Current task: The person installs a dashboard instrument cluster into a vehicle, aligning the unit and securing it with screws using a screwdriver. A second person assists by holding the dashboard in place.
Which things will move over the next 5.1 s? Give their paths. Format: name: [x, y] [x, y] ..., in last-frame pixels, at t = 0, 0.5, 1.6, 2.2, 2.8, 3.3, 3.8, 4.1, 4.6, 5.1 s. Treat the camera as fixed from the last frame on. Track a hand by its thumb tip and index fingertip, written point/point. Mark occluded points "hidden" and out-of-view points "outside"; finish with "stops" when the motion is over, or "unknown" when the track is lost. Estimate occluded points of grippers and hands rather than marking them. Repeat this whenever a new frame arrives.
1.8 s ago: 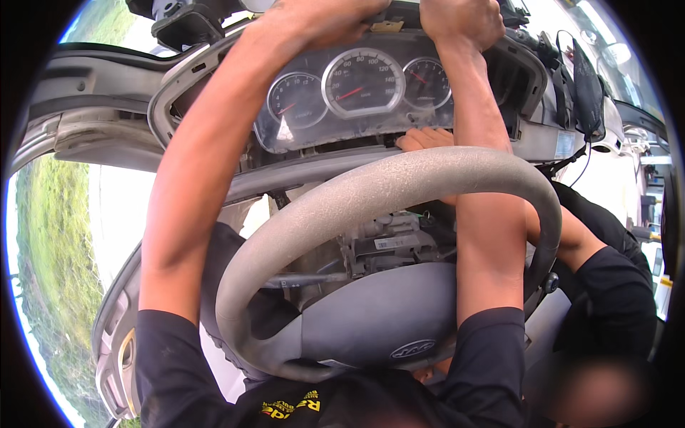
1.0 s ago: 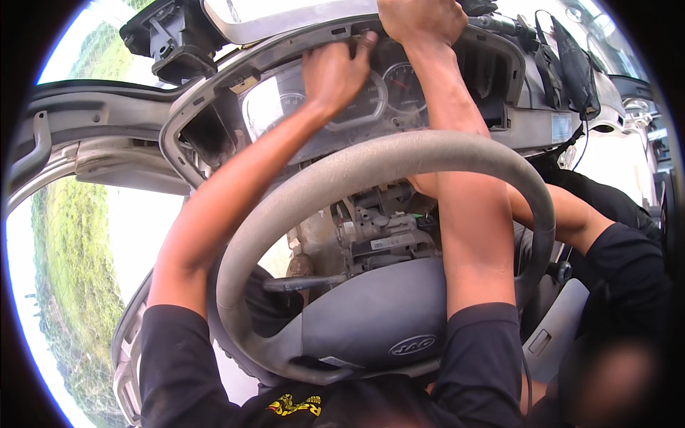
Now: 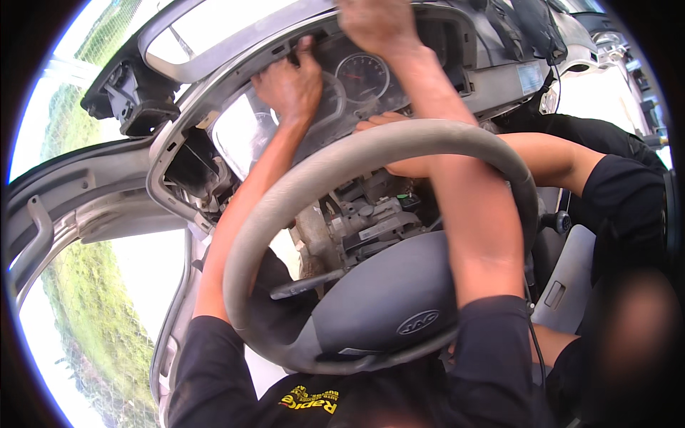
left hand: [310, 37]/[287, 49] [322, 29]/[298, 43] [323, 44]/[310, 65] [321, 57]/[303, 67] [308, 74]/[286, 70] [311, 69]/[284, 80] [319, 52]/[306, 55] [323, 44]/[309, 49] [317, 38]/[306, 38] [317, 47]/[304, 60]
right hand: outside [395, 13]/[397, 15] [384, 57]/[404, 44] [375, 36]/[395, 18] [379, 34]/[393, 17] [380, 38]/[403, 26] [379, 36]/[408, 25] [379, 27]/[395, 18] [366, 19]/[376, 8] [362, 20]/[378, 11]

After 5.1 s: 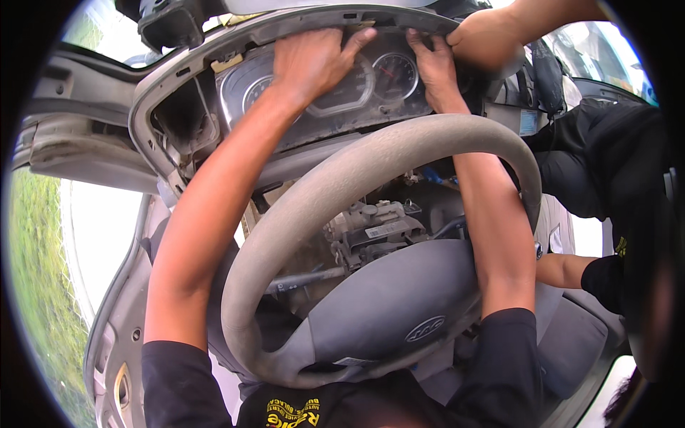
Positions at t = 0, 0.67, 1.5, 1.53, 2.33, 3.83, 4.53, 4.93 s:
instrument cluster with three gauges: [334, 86] [341, 85] [336, 88] [338, 87] [320, 90] [331, 90] [329, 91] [325, 87]
left hand: [358, 36]/[334, 45] [296, 74]/[274, 48] [245, 58]/[232, 60] [246, 58]/[233, 61] [235, 61]/[232, 62] [370, 79]/[375, 61] [405, 43]/[397, 44] [403, 49]/[398, 42]
right hand: [405, 28]/[415, 26] [423, 26]/[424, 27] [420, 28]/[425, 27] [419, 29]/[426, 29] [244, 58]/[253, 56] [435, 36]/[424, 44] [431, 31]/[423, 33] [437, 36]/[430, 33]

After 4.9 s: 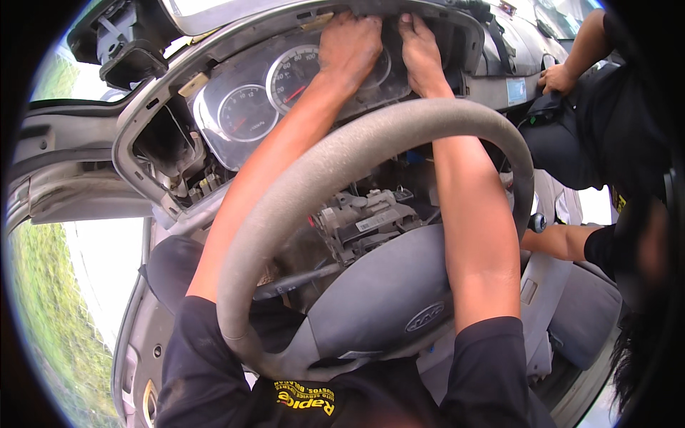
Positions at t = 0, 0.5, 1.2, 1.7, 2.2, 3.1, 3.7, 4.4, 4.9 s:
instrument cluster with three gauges: [302, 86] [311, 94] [323, 99] [313, 93] [326, 83] [353, 73] [377, 76] [358, 96] [349, 98]
left hand: [373, 35]/[367, 28] [370, 51]/[388, 30] [378, 49]/[394, 36] [383, 53]/[393, 28] [276, 113]/[312, 89] [128, 153]/[142, 138] [130, 153]/[147, 135] [113, 125]/[142, 101] [113, 127]/[146, 95]
right hand: [406, 15]/[400, 13] [420, 21]/[407, 20] [420, 25]/[416, 23] [405, 26]/[405, 20] [400, 15]/[406, 10] [419, 14]/[422, 9] [430, 19]/[428, 15] [428, 23]/[429, 19] [417, 23]/[421, 17]

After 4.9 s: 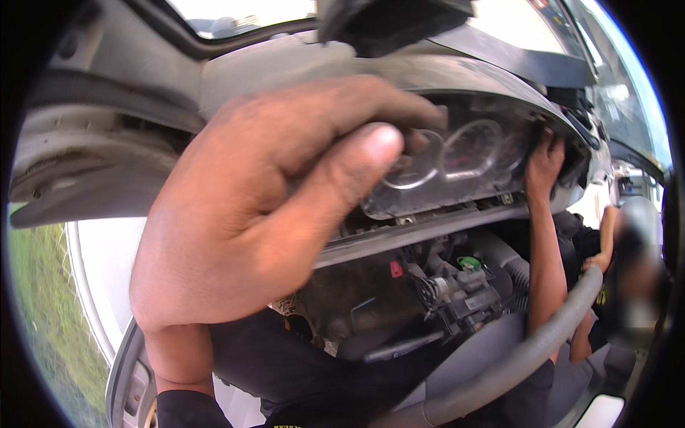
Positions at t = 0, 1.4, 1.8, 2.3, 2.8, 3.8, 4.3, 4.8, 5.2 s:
instrument cluster with three gauges: [458, 158] [456, 157] [448, 149] [447, 132] [446, 133] [447, 138] [454, 149] stops
left hand: [417, 144]/[450, 116] [382, 216]/[341, 220] [394, 194]/[342, 194] [392, 126]/[341, 142] [378, 116]/[343, 118] [379, 87]/[336, 114] [404, 128]/[358, 117] [423, 110]/[367, 103] [406, 101]/[357, 98]
right hand: [549, 128]/[549, 120] [533, 141]/[536, 134] [527, 131]/[520, 125] [522, 118]/[513, 114] [517, 117]/[508, 116] [518, 123]/[513, 116] [528, 133]/[519, 125] [525, 134]/[522, 125] [523, 130]/[524, 120]

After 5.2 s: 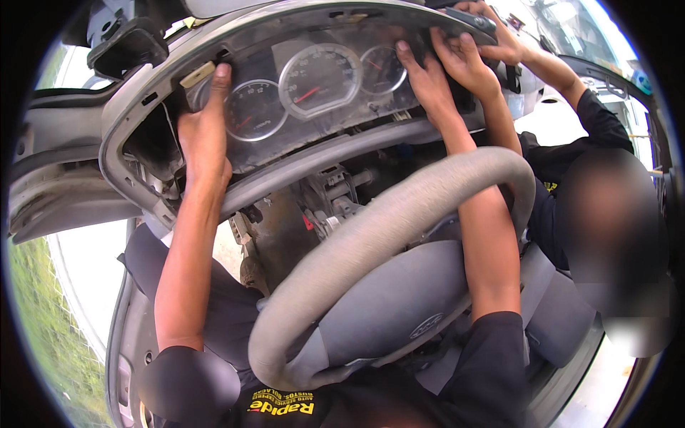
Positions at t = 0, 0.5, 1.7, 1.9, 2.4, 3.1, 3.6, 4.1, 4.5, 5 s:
instrument cluster with three gauges: [315, 91] [311, 90] [297, 76] [309, 70] [310, 69] [306, 69] [305, 70] [310, 77] [314, 78] [306, 77]
left hand: [228, 70]/[216, 83] [224, 72]/[199, 86] [193, 84]/[173, 108] [229, 93]/[190, 94] [378, 45]/[379, 20] [380, 39]/[386, 18] [376, 39]/[386, 20] [373, 44]/[387, 22] [388, 44]/[390, 26] [380, 34]/[378, 25]
right hand: [400, 45]/[414, 38] [405, 34]/[418, 21] [391, 25]/[402, 13] [397, 24]/[404, 15] [395, 27]/[409, 13] [388, 25]/[398, 16] [385, 27]/[390, 16] [391, 42]/[397, 25] [394, 34]/[398, 16] [393, 23]/[404, 14]

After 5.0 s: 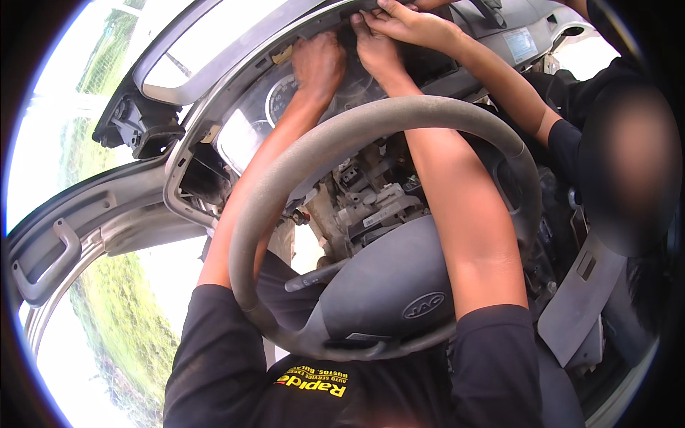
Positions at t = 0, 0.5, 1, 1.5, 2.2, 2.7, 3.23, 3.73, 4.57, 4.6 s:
instrument cluster with three gauges: [302, 98] [304, 96] [302, 97] [302, 97] [300, 100] [305, 113] [304, 103] stops
left hand: [337, 38]/[337, 30] [348, 30]/[343, 36] [343, 26]/[335, 38] [339, 43]/[333, 43] [289, 56]/[275, 67] [293, 45]/[274, 61] [300, 56]/[280, 62] [298, 77]/[282, 62] [220, 129]/[203, 127] [223, 128]/[206, 127]
right hand: [351, 21]/[359, 7] [354, 13]/outside [349, 13]/outside [350, 17]/[351, 3] [301, 41]/[350, 4] [307, 41]/[361, 13] [327, 32]/[341, 20] [339, 24]/[356, 16] [343, 30]/[372, 16] [343, 31]/[371, 15]

